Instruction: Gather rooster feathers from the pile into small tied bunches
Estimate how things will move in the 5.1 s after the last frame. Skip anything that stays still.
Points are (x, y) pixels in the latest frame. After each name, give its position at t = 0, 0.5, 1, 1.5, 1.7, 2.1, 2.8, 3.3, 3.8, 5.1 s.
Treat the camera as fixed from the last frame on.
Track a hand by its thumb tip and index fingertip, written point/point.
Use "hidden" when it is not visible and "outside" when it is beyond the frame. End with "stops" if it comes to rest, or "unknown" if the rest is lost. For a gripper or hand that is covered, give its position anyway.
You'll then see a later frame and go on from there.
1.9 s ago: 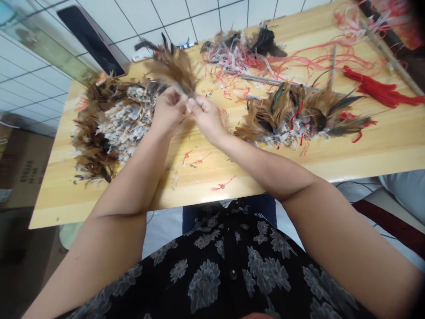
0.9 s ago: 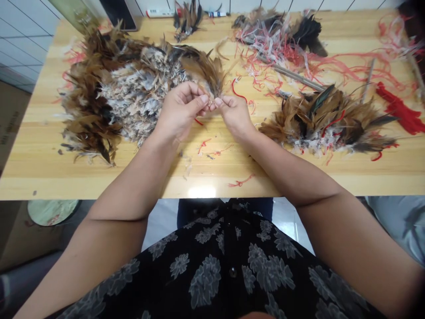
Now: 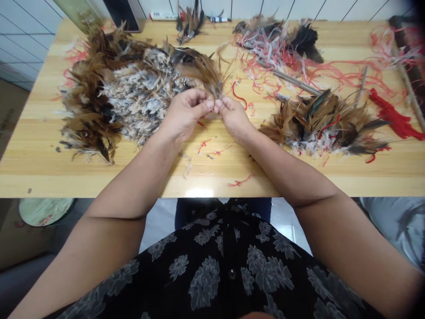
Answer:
small bunch of brown rooster feathers: (208, 75) (209, 73) (220, 66) (218, 74) (217, 74) (217, 73) (213, 85) (206, 116) (190, 125) (207, 87)
short piece of red string: (201, 123) (201, 123) (201, 107) (207, 102) (210, 101) (209, 95) (220, 104) (212, 109) (204, 111) hidden
left hand: (222, 98)/(205, 102) (215, 90)/(200, 94) (207, 112)/(192, 111) (212, 101)/(195, 104) (214, 100)/(197, 102) (215, 95)/(199, 97) (213, 106)/(210, 113) (208, 103)/(206, 108) (204, 104)/(199, 108) (216, 111)/(216, 117)
right hand: (204, 95)/(213, 112) (203, 89)/(219, 107) (213, 85)/(219, 108) (213, 96)/(221, 108) (212, 97)/(221, 110) (211, 96)/(217, 107) (224, 100)/(224, 109) (216, 111)/(212, 119) (213, 120)/(207, 130) (218, 106)/(217, 115)

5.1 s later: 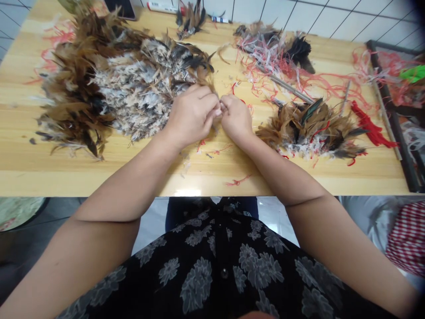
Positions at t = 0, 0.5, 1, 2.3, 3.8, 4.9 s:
small bunch of brown rooster feathers: (207, 85) (189, 125) (213, 62) (216, 65) (215, 69) (227, 60)
short piece of red string: hidden (208, 112) (214, 98) (212, 98) (216, 94) (215, 89)
left hand: (215, 110)/(215, 117) (210, 105)/(203, 104) (209, 98)/(207, 102) (206, 108)/(209, 94) (209, 100)/(206, 97) (209, 94)/(200, 84)
right hand: (218, 105)/(216, 114) (207, 120)/(213, 123) (198, 100)/(217, 108) (205, 106)/(214, 107) (204, 102)/(216, 112) (204, 99)/(219, 111)

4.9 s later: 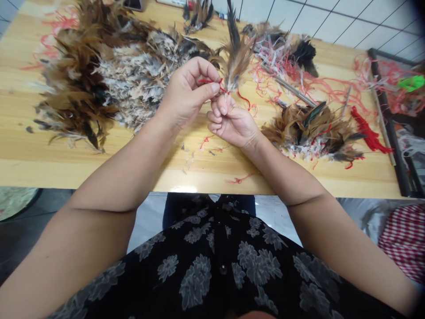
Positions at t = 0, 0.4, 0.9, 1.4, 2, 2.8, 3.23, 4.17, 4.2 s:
small bunch of brown rooster feathers: (235, 58) (235, 58) (234, 57) (231, 57) (229, 59) (224, 80) (218, 88) (217, 102) (217, 102)
short piece of red string: (222, 86) (217, 87) (224, 92) (225, 91) (216, 88) (222, 97) (215, 93) (218, 108) (218, 108)
left hand: (216, 91)/(206, 80) (226, 91)/(211, 85) (228, 93)/(215, 89) (229, 95)/(210, 90) (223, 88)/(214, 90) (233, 90)/(212, 90) (222, 91)/(203, 87) (225, 108)/(211, 103) (225, 109)/(211, 103)
right hand: (210, 96)/(224, 109) (213, 99)/(227, 108) (215, 95)/(228, 107) (214, 94)/(227, 107) (213, 99)/(226, 109) (210, 102)/(220, 112) (212, 97)/(219, 107) (214, 104)/(220, 107) (215, 104)/(220, 108)

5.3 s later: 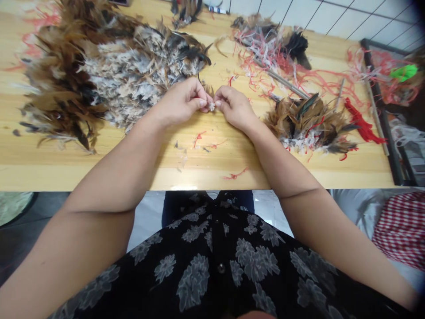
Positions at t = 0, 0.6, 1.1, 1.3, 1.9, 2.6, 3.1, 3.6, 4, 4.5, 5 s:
small bunch of brown rooster feathers: (209, 96) (211, 96) (209, 94) (209, 92) (209, 97) (210, 91) (211, 93) (207, 89) (203, 86) (206, 89) (208, 89)
left hand: (214, 103)/(201, 102) (216, 99)/(199, 97) (217, 95)/(197, 93) (217, 94)/(196, 92) (213, 96)/(198, 97) (203, 101)/(194, 99) (215, 99)/(199, 102) (208, 115)/(209, 109) (209, 109)/(208, 109) (209, 109)/(206, 108) (208, 108)/(203, 103)

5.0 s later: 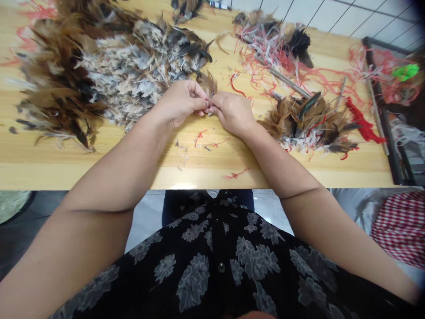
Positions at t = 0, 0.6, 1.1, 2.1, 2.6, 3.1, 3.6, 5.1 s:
small bunch of brown rooster feathers: (209, 87) (214, 90) (216, 92) (215, 92) (214, 92) (216, 91) (212, 88) (204, 70)
short piece of red string: (210, 105) (211, 105) (212, 106) (215, 108) (217, 104) (221, 100) (218, 103) (213, 92)
left hand: (209, 106)/(203, 101) (216, 104)/(207, 95) (213, 105)/(209, 103) (210, 108)/(210, 106) (210, 110)/(210, 107) (209, 112)/(209, 110) (218, 98)/(215, 108) (225, 94)/(206, 94)
right hand: (210, 107)/(208, 108) (213, 104)/(206, 107) (213, 103)/(208, 103) (214, 108)/(211, 109) (215, 101)/(216, 102) (217, 95)/(221, 98) (200, 93)/(220, 97) (205, 95)/(215, 99)

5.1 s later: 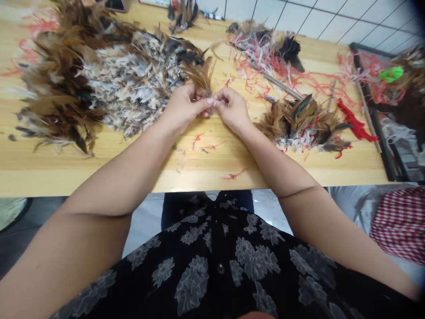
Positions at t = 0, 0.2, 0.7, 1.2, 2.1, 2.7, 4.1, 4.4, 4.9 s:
small bunch of brown rooster feathers: (200, 76) (198, 72) (203, 72) (205, 71) (200, 68) (198, 64) (333, 53) (325, 115) (311, 121)
short piece of red string: (209, 97) (205, 101) (207, 98) (207, 98) (205, 101) (205, 97) (301, 100) (311, 133) (297, 138)
left hand: (221, 98)/(203, 99) (217, 93)/(199, 97) (214, 98)/(201, 98) (213, 97)/(200, 98) (214, 90)/(202, 94) (213, 87)/(198, 91) (216, 89)/(207, 90) (218, 96)/(210, 97) (215, 102)/(209, 100)
right hand: (202, 100)/(212, 103) (199, 104)/(206, 107) (199, 101)/(206, 107) (198, 102)/(207, 108) (200, 102)/(205, 107) (195, 94)/(207, 103) (296, 88)/(293, 110) (304, 126)/(304, 139) (289, 138)/(294, 147)

